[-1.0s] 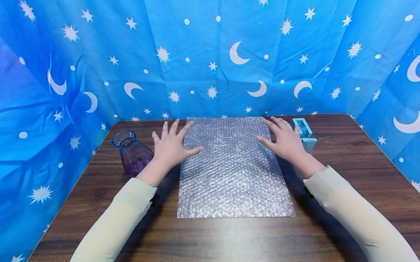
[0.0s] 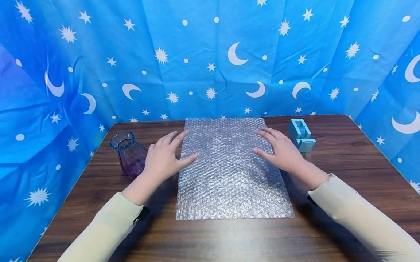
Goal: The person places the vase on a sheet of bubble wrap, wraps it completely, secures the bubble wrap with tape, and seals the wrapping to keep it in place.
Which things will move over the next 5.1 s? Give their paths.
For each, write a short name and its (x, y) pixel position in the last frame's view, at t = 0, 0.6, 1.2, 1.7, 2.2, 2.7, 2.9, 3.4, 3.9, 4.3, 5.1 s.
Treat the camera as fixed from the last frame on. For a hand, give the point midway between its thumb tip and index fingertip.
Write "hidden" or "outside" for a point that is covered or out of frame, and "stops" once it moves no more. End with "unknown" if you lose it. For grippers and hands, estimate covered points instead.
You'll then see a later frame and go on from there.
left hand: (184, 143) (174, 148) (166, 153) (153, 155) (130, 145) (114, 140) (112, 141) (115, 141) (122, 146) (125, 150) (125, 152)
right hand: (246, 140) (240, 150) (239, 154) unknown

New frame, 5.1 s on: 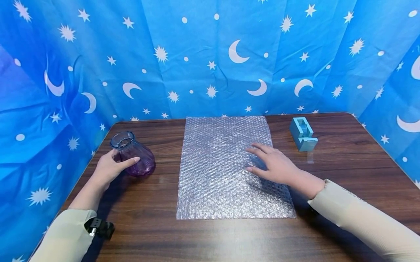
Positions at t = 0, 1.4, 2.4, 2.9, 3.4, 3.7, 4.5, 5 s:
purple and blue glass vase: (135, 155) (147, 146) (170, 138) (183, 137) (195, 133) (204, 133) (217, 136) (221, 136)
left hand: (126, 152) (139, 143) (162, 135) (176, 134) (188, 133) (194, 135) (205, 136) (209, 136)

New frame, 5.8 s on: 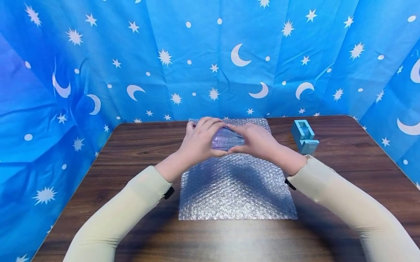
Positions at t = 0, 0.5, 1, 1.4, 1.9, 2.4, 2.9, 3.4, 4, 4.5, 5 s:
purple and blue glass vase: (227, 138) (228, 139) (230, 143) (230, 145) (232, 153) (232, 161) (233, 167) (234, 171) stops
left hand: (217, 139) (214, 138) (215, 143) (215, 145) (217, 152) (217, 161) (218, 166) (218, 169) (220, 169) (224, 169) (220, 167)
right hand: (218, 139) (223, 140) (225, 144) (226, 146) (227, 154) (227, 162) (228, 167) (229, 171) (229, 171) stops

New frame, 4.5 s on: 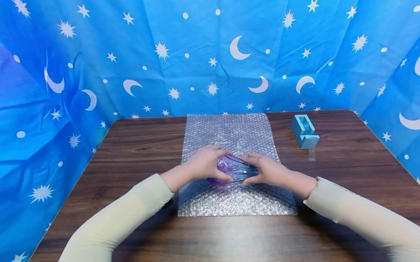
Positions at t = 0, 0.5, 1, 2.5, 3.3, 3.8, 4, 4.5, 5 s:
left hand: (223, 165) (220, 164) (195, 176) (198, 206) (199, 200) (205, 207) (202, 206) (206, 207) (208, 198)

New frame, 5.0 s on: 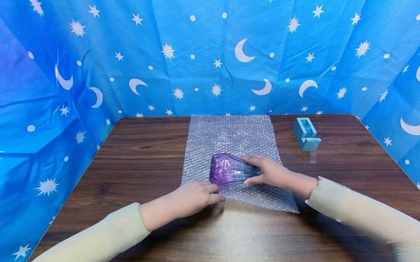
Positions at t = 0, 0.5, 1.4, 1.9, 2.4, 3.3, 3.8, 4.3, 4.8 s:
sheet of bubble wrap: (234, 162) (234, 161) (234, 157) (234, 156) stops
left hand: (211, 197) (218, 190) (213, 176) (216, 170) (216, 165) (215, 160) (215, 160) (217, 158) (219, 173)
right hand: (233, 169) (233, 169) (233, 167) (234, 167) (234, 165) (227, 167) (225, 160) (228, 157) (228, 156)

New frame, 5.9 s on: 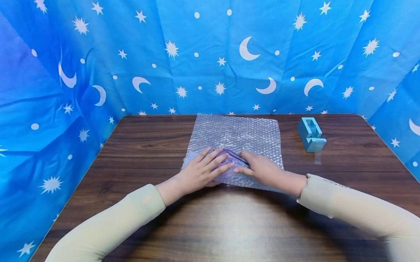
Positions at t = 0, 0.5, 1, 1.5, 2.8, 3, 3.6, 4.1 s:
left hand: (218, 173) (220, 164) (220, 159) (222, 155) (221, 154) (218, 147) (218, 165) (219, 159)
right hand: (225, 163) (225, 160) (226, 156) (230, 152) (218, 165) (218, 165) (220, 159) (221, 156)

